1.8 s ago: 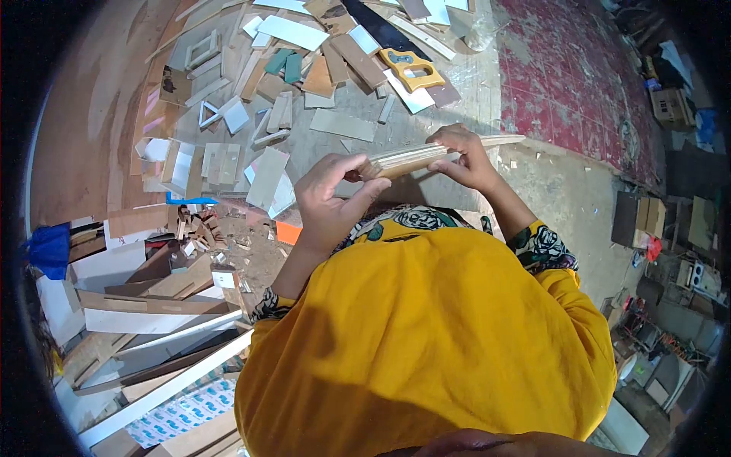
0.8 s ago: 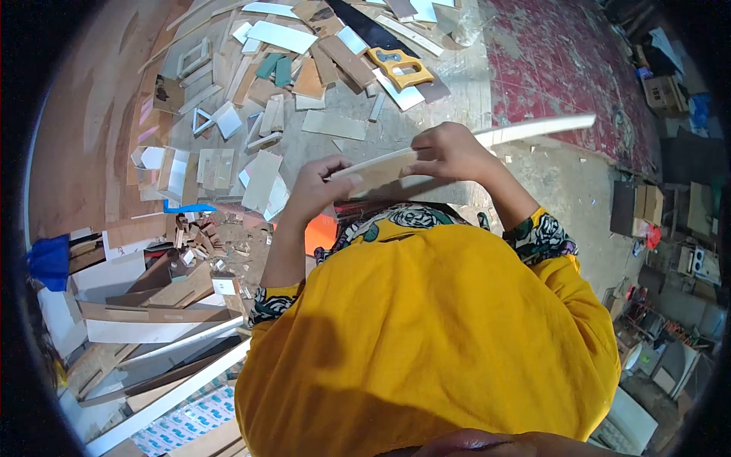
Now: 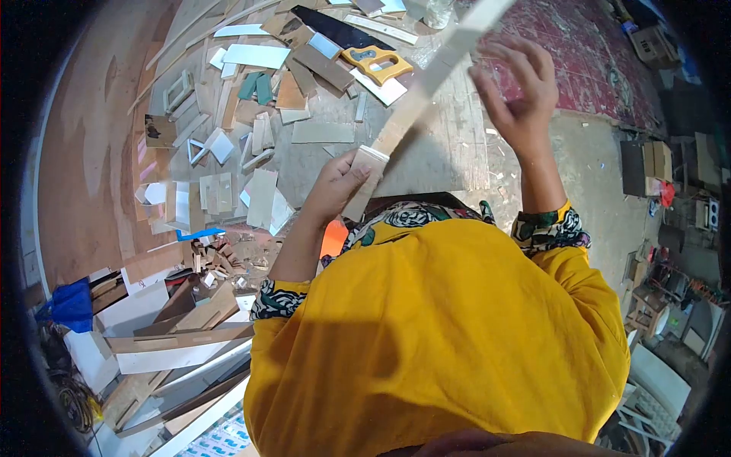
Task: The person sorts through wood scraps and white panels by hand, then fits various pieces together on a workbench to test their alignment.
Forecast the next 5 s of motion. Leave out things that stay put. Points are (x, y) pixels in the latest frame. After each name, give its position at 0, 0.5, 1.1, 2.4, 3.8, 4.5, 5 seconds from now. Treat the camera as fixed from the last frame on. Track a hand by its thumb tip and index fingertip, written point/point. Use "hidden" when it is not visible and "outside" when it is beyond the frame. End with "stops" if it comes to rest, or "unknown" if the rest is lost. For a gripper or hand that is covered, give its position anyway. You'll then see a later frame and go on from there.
long pale wood strip: (425, 87) (347, 53) (322, 37) (321, 23) (352, 33) (380, 83) (355, 80)
short plywood piece: (363, 183) (375, 143) (372, 132) (379, 134) (372, 130) (348, 175) (321, 192)
left hand: (368, 167)/(375, 163) (348, 109)/(374, 105) (342, 100)/(370, 93) (371, 111)/(388, 94) (365, 108)/(381, 103) (351, 171)/(351, 157) (325, 192)/(325, 176)
right hand: (476, 68)/(485, 49) (397, 190)/(393, 144) (399, 181)/(391, 140) (415, 179)/(405, 153) (394, 176)/(389, 144) (403, 143)/(386, 119) (359, 114)/(341, 107)

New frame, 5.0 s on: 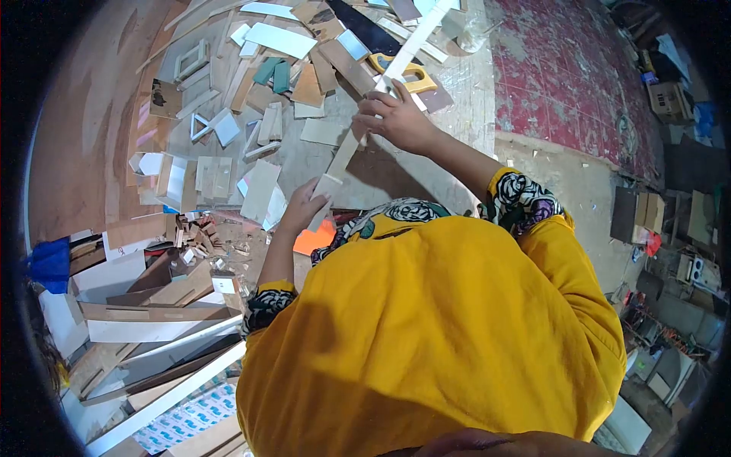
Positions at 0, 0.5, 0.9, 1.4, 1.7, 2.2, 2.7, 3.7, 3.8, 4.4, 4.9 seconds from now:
long pale wood strip: (382, 91) (438, 142) (438, 134) (425, 133) (428, 138) (433, 142) (428, 141) (426, 144) stops
short plywood piece: (323, 197) (355, 180) (346, 160) (344, 177) (331, 137) (344, 106) (330, 108) stops
brown rectangular board: (347, 67) (347, 67) (347, 67) (347, 67) (347, 67) (347, 67) (340, 56) (366, 131) (364, 143) (335, 132) (347, 148)
left hand: (327, 197)/(329, 180) (360, 186)/(359, 172) (344, 171)/(343, 150) (332, 188)/(332, 174) (321, 152)/(315, 136) (336, 114)/(333, 100) (334, 153)/(325, 132) (336, 193)/(327, 178) (336, 194)/(327, 178) (334, 193)/(319, 173) (329, 197)/(310, 184)
right hand: (377, 126)/(361, 115) (430, 153)/(420, 143) (426, 139)/(417, 129) (422, 137)/(415, 127) (427, 147)/(418, 138) (425, 154)/(418, 140) (355, 86)/(355, 60) (406, 141)/(388, 125) (403, 146)/(385, 127) (371, 131)/(356, 112) (386, 148)/(372, 123)

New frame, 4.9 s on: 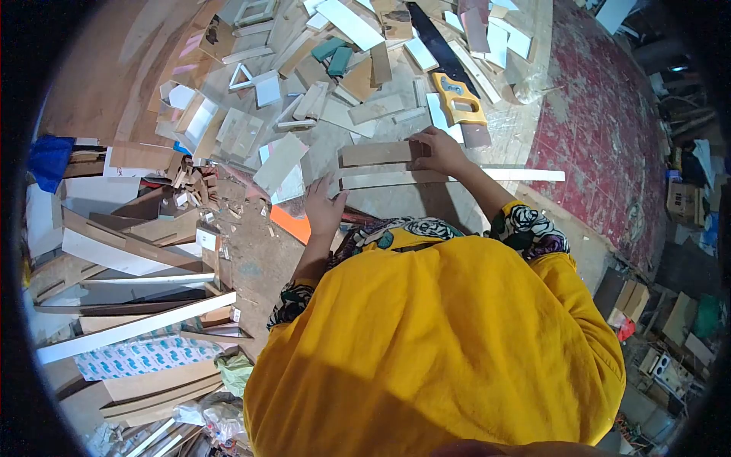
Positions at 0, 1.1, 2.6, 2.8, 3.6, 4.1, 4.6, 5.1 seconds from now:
long pale wood strip: (450, 175) (451, 177) (450, 175) (450, 175) (459, 182) (474, 187) stops
brown rectangular board: (380, 153) (375, 159) (391, 134) (391, 134) (391, 134) (391, 134) (389, 136) (362, 121)
left hand: (346, 193)/(332, 174) (351, 186)/(340, 179) (350, 191)/(342, 174) (349, 192)/(342, 175) (349, 192)/(342, 177) (368, 187)/(359, 167) (379, 153)/(379, 129) (359, 140)/(352, 118)
right hand: (416, 166)/(411, 137) (410, 160)/(402, 147) (439, 180)/(440, 169) (439, 180)/(441, 169) (441, 190)/(442, 175) (468, 190)/(465, 180) stops

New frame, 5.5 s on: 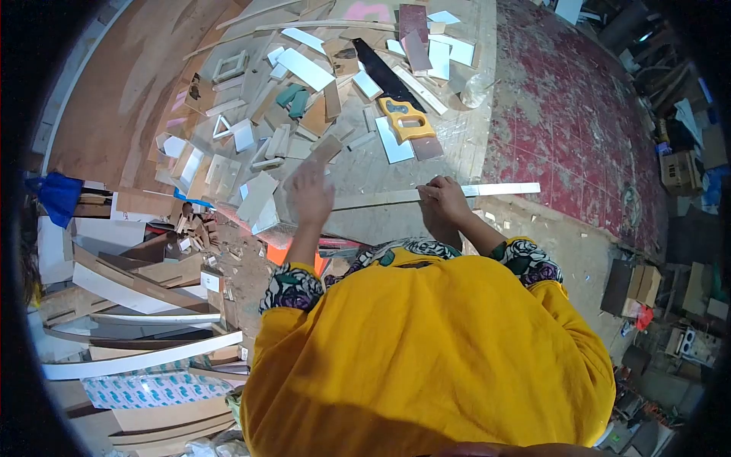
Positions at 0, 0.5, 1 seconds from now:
long pale wood strip: (432, 193) (434, 184) (417, 171)
left hand: (328, 188)/(321, 165) (346, 214)/(338, 196) (340, 224)/(333, 218)
right hand: (430, 197)/(421, 188) (429, 191)/(421, 182) (412, 175)/(405, 166)

